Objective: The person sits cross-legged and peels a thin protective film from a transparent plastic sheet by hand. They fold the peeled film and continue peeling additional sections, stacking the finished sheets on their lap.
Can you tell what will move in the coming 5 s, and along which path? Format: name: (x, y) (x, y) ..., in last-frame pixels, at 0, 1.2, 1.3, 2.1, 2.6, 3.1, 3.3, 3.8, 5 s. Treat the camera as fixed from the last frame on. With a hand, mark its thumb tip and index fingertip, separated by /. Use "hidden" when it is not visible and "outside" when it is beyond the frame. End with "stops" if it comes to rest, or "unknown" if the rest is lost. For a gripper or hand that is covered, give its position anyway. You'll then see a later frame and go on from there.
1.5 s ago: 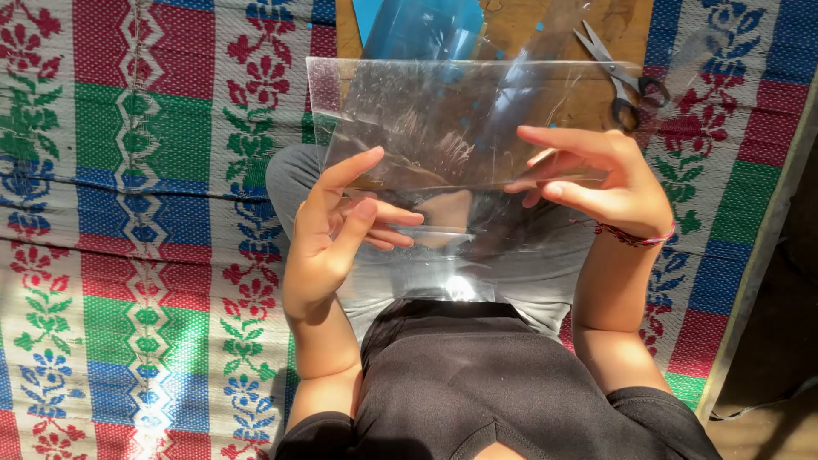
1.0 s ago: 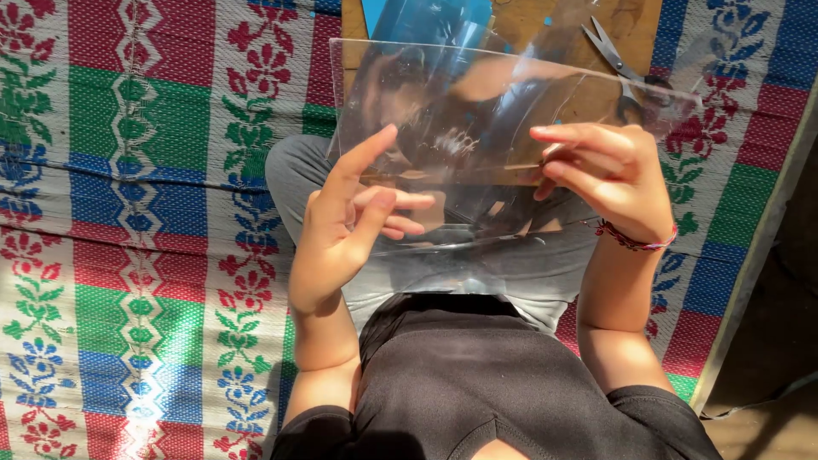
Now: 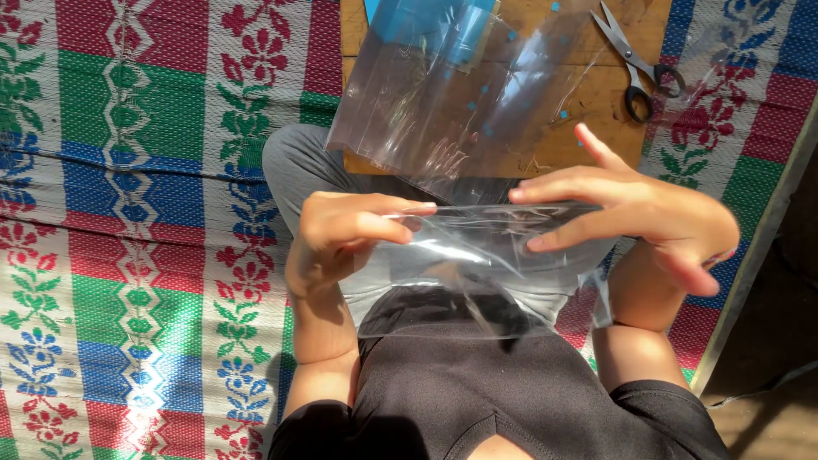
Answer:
clear folded plastic sheet: (483, 256) (471, 222) (470, 222) (477, 233) (467, 217) (463, 216) (432, 209) (467, 147) (425, 144)
left hand: (375, 235)/(407, 242) (435, 229)/(420, 174) (433, 233)/(421, 176) (426, 204)/(415, 200) (413, 180)/(408, 161) (290, 260)/(399, 223) (259, 294)/(455, 199) (460, 241)/(477, 199) (428, 234)/(442, 212)
right hand: (726, 276)/(530, 249) (517, 217)/(515, 176) (519, 220)/(517, 177) (526, 222)/(518, 179) (513, 211)/(513, 172) (522, 218)/(519, 178) (492, 241)/(506, 188) (484, 230)/(490, 174) (476, 226)/(491, 196)

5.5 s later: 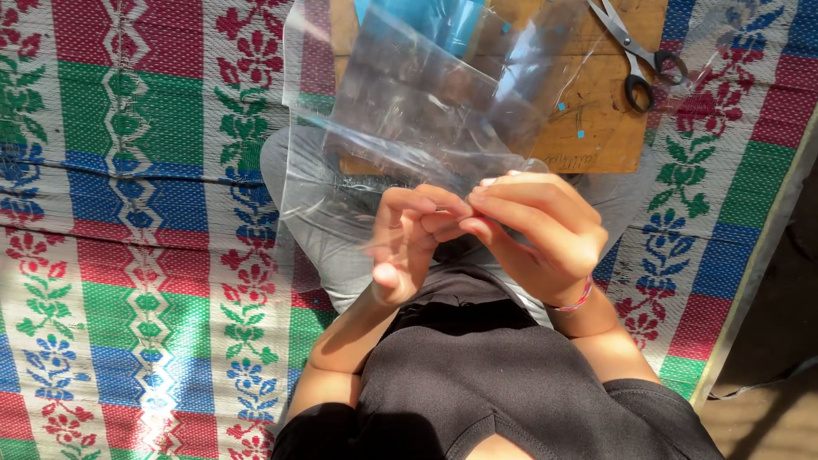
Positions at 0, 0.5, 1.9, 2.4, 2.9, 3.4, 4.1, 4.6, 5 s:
clear folded plastic sheet: (403, 134) (431, 145) (465, 168) (475, 162) (449, 153) (450, 154) (475, 185) (479, 161) (509, 176)
left hand: (368, 291)/(429, 207) (234, 334)/(286, 199) (458, 228)/(458, 219) (467, 225)/(469, 225) (444, 221)/(443, 230) (444, 211)/(444, 214) (461, 255)/(446, 234) (471, 233)/(470, 230) (481, 243)/(476, 242)
right hand: (469, 217)/(471, 206) (500, 203)/(509, 199) (516, 211)/(501, 221) (493, 210)/(493, 215) (492, 219)/(507, 204) (492, 207)/(514, 201) (509, 224)/(502, 227) (489, 230)/(487, 215) (500, 234)/(489, 232)

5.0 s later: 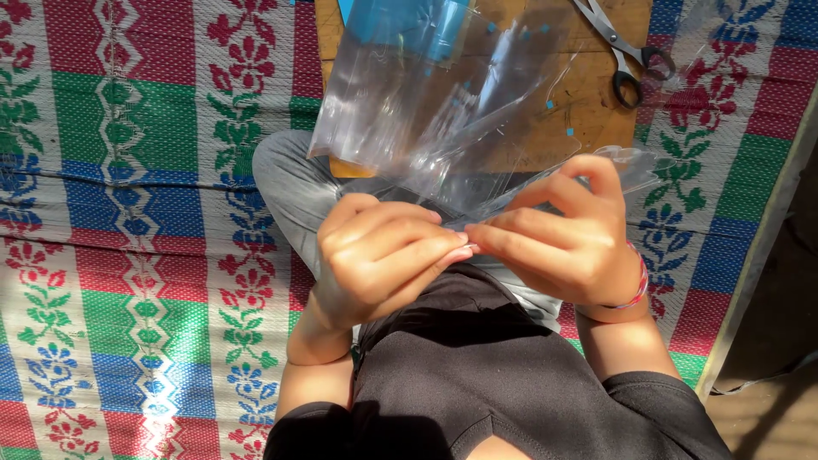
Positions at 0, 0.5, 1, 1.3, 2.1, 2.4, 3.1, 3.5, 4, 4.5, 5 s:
clear folded plastic sheet: (492, 179) (484, 179) (480, 177) (481, 178) (479, 185) (497, 171) (510, 200) (510, 230) (464, 217) (451, 205) (471, 181)
left hand: (466, 247)/(461, 246) (436, 236)/(439, 229) (433, 244)/(427, 240) (434, 246)/(431, 238) (365, 318)/(412, 204) (437, 227)/(437, 199) (452, 223)/(453, 205) (423, 203)/(438, 200) (420, 232)/(458, 246) (435, 249)/(448, 242) (450, 243)/(456, 231)
right hand: (484, 238)/(474, 235) (478, 222)/(466, 223) (492, 215)/(476, 220) (492, 217)/(479, 216) (542, 189)/(535, 175) (586, 139)/(572, 134) (579, 211)/(606, 191) (549, 282)/(560, 253) (496, 286)/(499, 252) (461, 278)/(448, 289) (461, 269)/(466, 234)

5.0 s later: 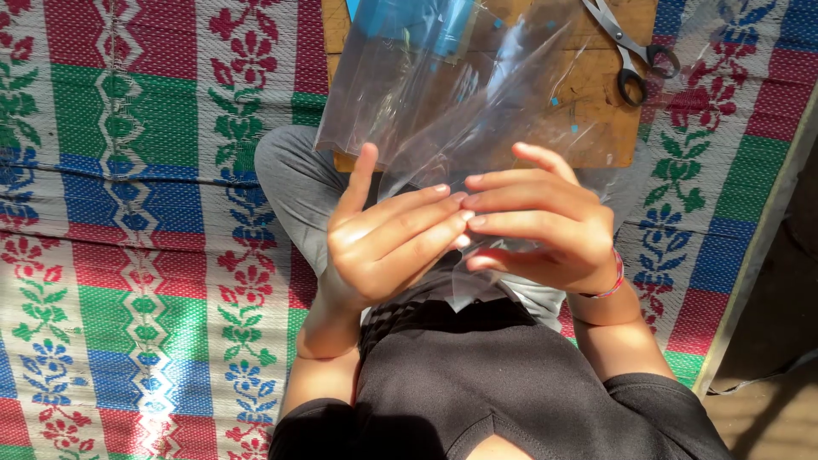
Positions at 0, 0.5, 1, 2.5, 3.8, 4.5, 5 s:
clear folded plastic sheet: (479, 172) (478, 176) (482, 154) (449, 164) (465, 157) (475, 149) (477, 153)
left hand: (458, 235)/(463, 223) (456, 232)/(460, 224) (473, 247)/(469, 215) (368, 247)/(388, 249) (420, 208)/(421, 214) (438, 198)/(434, 202) (465, 204)/(442, 206)
right hand: (468, 261)/(473, 225) (473, 257)/(477, 233) (480, 230)/(477, 212) (488, 230)/(494, 197) (475, 204)/(478, 195) (465, 204)/(467, 193) (460, 211)/(458, 199)

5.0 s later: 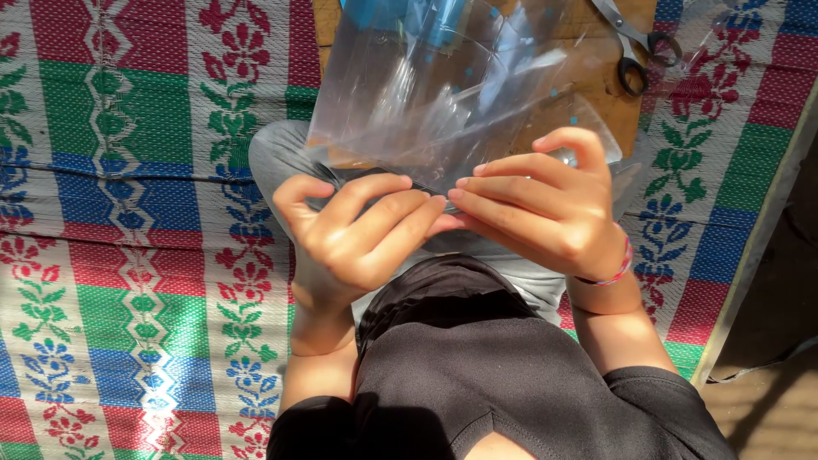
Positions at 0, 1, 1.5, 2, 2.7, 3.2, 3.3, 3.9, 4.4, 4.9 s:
clear folded plastic sheet: (473, 151) (447, 141) (452, 159) (453, 163) (462, 169) (462, 172) (455, 173) (447, 174) (428, 165) (407, 174)
left hand: (461, 203)/(438, 206) (429, 175)/(429, 182) (428, 190)/(449, 191) (442, 203)/(449, 208) (421, 205)/(436, 213) (413, 214)/(442, 217) (410, 212)/(437, 218) (405, 219)/(440, 219) (401, 224)/(438, 224) (366, 233)/(418, 237)
right hand: (457, 211)/(455, 198) (466, 186)/(469, 174) (479, 194)/(466, 197) (478, 210)/(480, 188) (510, 208)/(499, 181) (508, 222)/(512, 192) (523, 223)/(517, 199) (521, 213)/(515, 201) (502, 230)/(528, 204) (523, 240)/(521, 216)

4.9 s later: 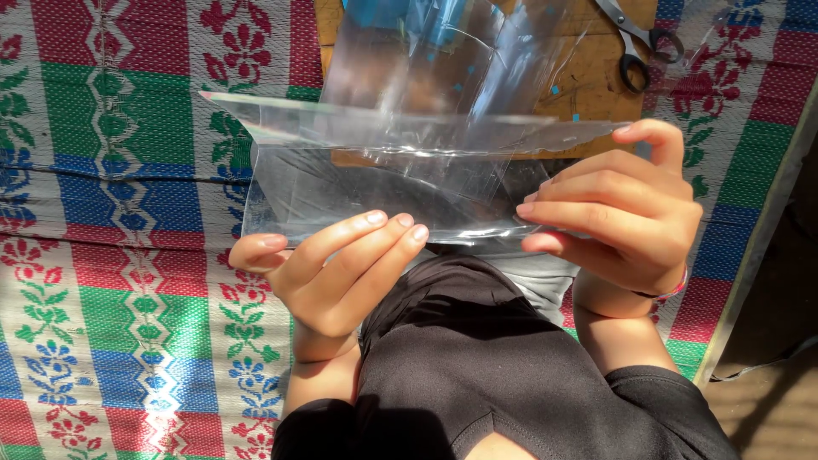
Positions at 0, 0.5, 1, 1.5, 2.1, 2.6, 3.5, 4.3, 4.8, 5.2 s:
clear folded plastic sheet: (409, 172) (402, 164) (417, 163) (419, 159) (418, 160) (416, 161) (428, 155) (436, 167) (419, 160) (411, 183)
left hand: (369, 232)/(420, 235) (362, 239)/(417, 220) (389, 224)/(429, 227) (386, 216)/(431, 214) (405, 216)/(439, 219) (401, 216)/(434, 220) (457, 205)/(453, 190) (470, 215)/(465, 205) (459, 215)/(455, 207) (424, 245)/(445, 223)
right hand: (525, 238)/(523, 214) (521, 206)/(512, 206) (534, 183)/(524, 205) (527, 180)/(518, 187) (516, 190)/(514, 199) (518, 185)/(506, 193) (525, 185)/(496, 196) (516, 203)/(500, 203) (512, 206)/(533, 197) (537, 219)/(534, 231)

